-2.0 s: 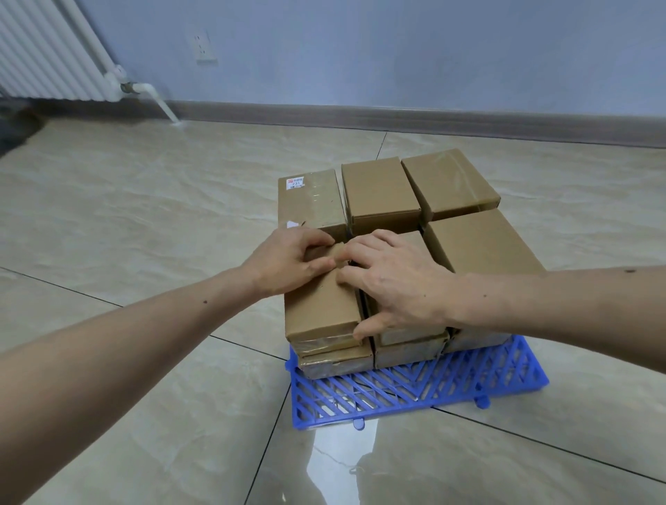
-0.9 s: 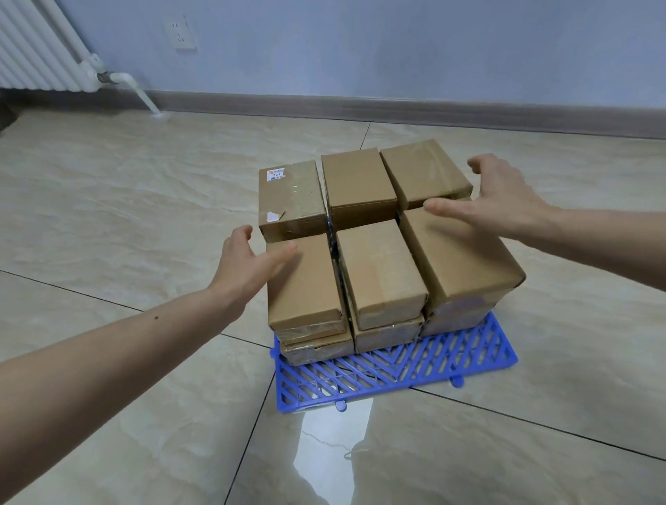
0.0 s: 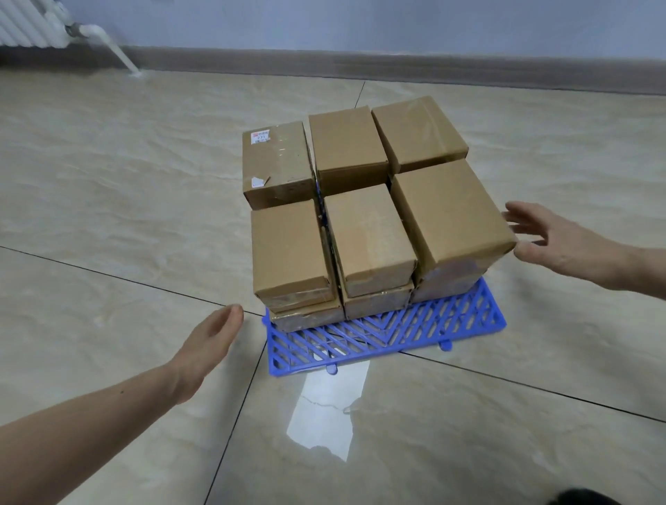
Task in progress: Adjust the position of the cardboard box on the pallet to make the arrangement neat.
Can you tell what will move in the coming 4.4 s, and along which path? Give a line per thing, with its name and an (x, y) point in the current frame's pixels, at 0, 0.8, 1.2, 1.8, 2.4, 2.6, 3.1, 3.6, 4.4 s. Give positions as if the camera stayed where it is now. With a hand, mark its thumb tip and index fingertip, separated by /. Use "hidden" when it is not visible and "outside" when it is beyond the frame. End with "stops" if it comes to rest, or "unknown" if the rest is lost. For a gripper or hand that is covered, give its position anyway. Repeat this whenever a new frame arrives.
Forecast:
blue plastic pallet: (385, 331) (376, 331) (351, 318) (331, 298) (334, 292) (338, 278) (347, 237) (350, 212) (367, 169)
small plain cardboard box: (290, 252) (291, 245) (271, 223) (262, 196) (265, 191) (271, 180) (293, 144) (310, 119) (324, 90)
small taped cardboard box: (369, 237) (371, 233) (349, 219) (333, 203) (334, 198) (338, 187) (356, 151) (370, 128) (380, 97)
large cardboard box: (452, 219) (453, 217) (433, 214) (413, 207) (414, 203) (417, 190) (428, 152) (435, 131) (443, 93)
cardboard box with white labels: (277, 161) (276, 159) (277, 141) (284, 118) (288, 115) (292, 106) (310, 74) (328, 53) (342, 25)
plain brown cardboard box: (348, 146) (348, 142) (346, 132) (350, 118) (352, 115) (355, 106) (370, 76) (386, 58) (395, 30)
wide cardboard box with clear tape: (419, 132) (419, 132) (419, 129) (419, 123) (421, 119) (423, 110) (432, 79) (444, 62) (448, 28)
left hand: (243, 303)/(242, 303) (308, 371)/(277, 325) (278, 345)/(261, 308) (256, 306)/(246, 260) (267, 296)/(248, 257) (272, 284)/(252, 243) (284, 242)/(271, 217) (292, 210)/(279, 192) (310, 169)/(299, 153)
right hand: (505, 254)/(498, 205) (450, 343)/(470, 283) (419, 343)/(454, 288) (394, 331)/(431, 280) (392, 320)/(433, 272) (394, 306)/(434, 258) (400, 266)/(435, 222) (400, 242)/(440, 204) (415, 190)/(450, 157)

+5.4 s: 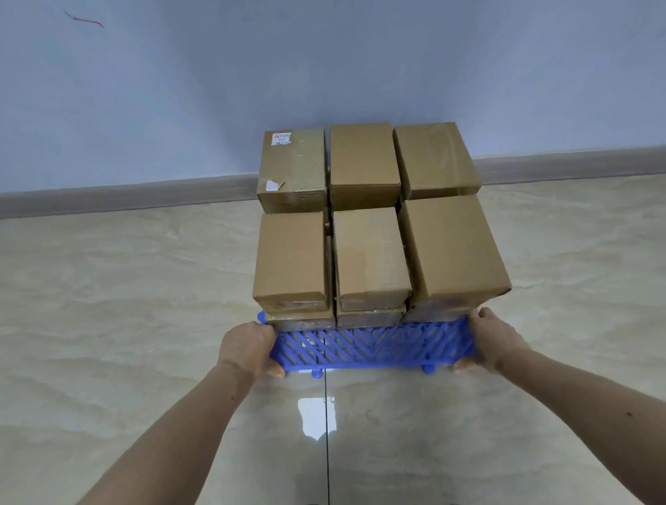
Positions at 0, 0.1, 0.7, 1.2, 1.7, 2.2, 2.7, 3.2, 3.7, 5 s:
left hand: (283, 367)/(267, 343) (285, 367)/(268, 342) (286, 369)/(269, 342) (263, 360)/(235, 300) (271, 154)/(238, 174) (301, 173)/(282, 177) (310, 180)/(299, 192) (308, 176)/(295, 194) (311, 184)/(298, 206) (312, 180)/(295, 203)
right hand: (446, 369)/(467, 309) (448, 369)/(467, 308) (445, 368)/(471, 302) (493, 362)/(517, 274) (452, 153)/(502, 165) (418, 170)/(451, 179) (413, 170)/(437, 184) (419, 159)/(446, 181) (425, 161)/(441, 194) (440, 146)/(451, 188)

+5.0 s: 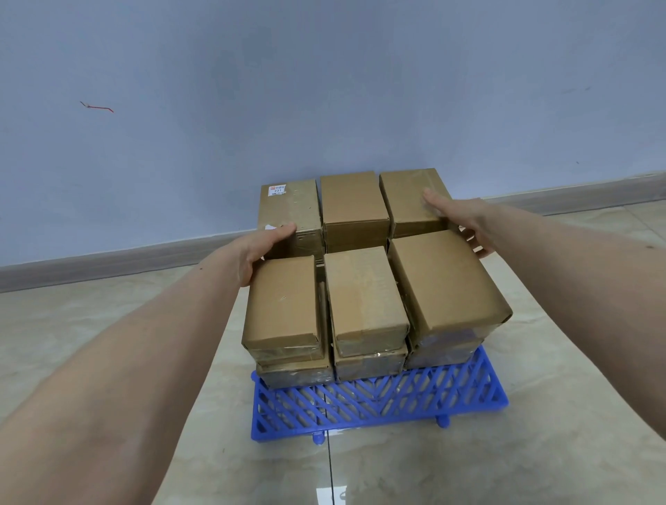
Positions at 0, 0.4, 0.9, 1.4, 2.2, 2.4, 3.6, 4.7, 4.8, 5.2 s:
left hand: (301, 227)/(286, 251) (302, 237)/(266, 258) (302, 300)/(283, 318) (303, 299)/(281, 313) (307, 290)/(290, 307) (307, 288)/(283, 308) (311, 278)/(296, 295) (291, 234)/(259, 261) (284, 221)/(254, 248) (292, 210)/(256, 203)
right hand: (417, 187)/(435, 227) (428, 203)/(471, 222) (431, 268)/(454, 287) (427, 263)/(450, 287) (425, 258)/(447, 282) (424, 258)/(445, 279) (427, 248)/(444, 276) (442, 214)/(467, 236) (440, 202)/(482, 213) (425, 202)/(453, 210)

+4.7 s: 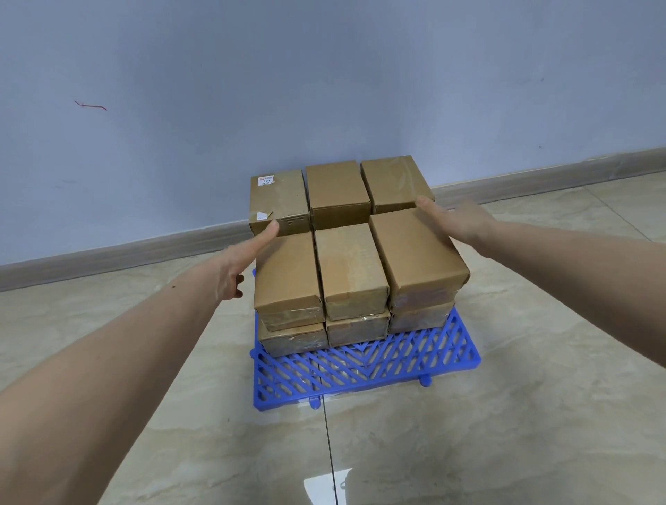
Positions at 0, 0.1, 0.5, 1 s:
left hand: (283, 218)/(253, 247) (276, 207)/(248, 235) (282, 198)/(248, 193) (288, 212)/(268, 203)
right hand: (417, 195)/(441, 216) (415, 185)/(453, 194) (403, 186)/(429, 193) (400, 183)/(420, 192)

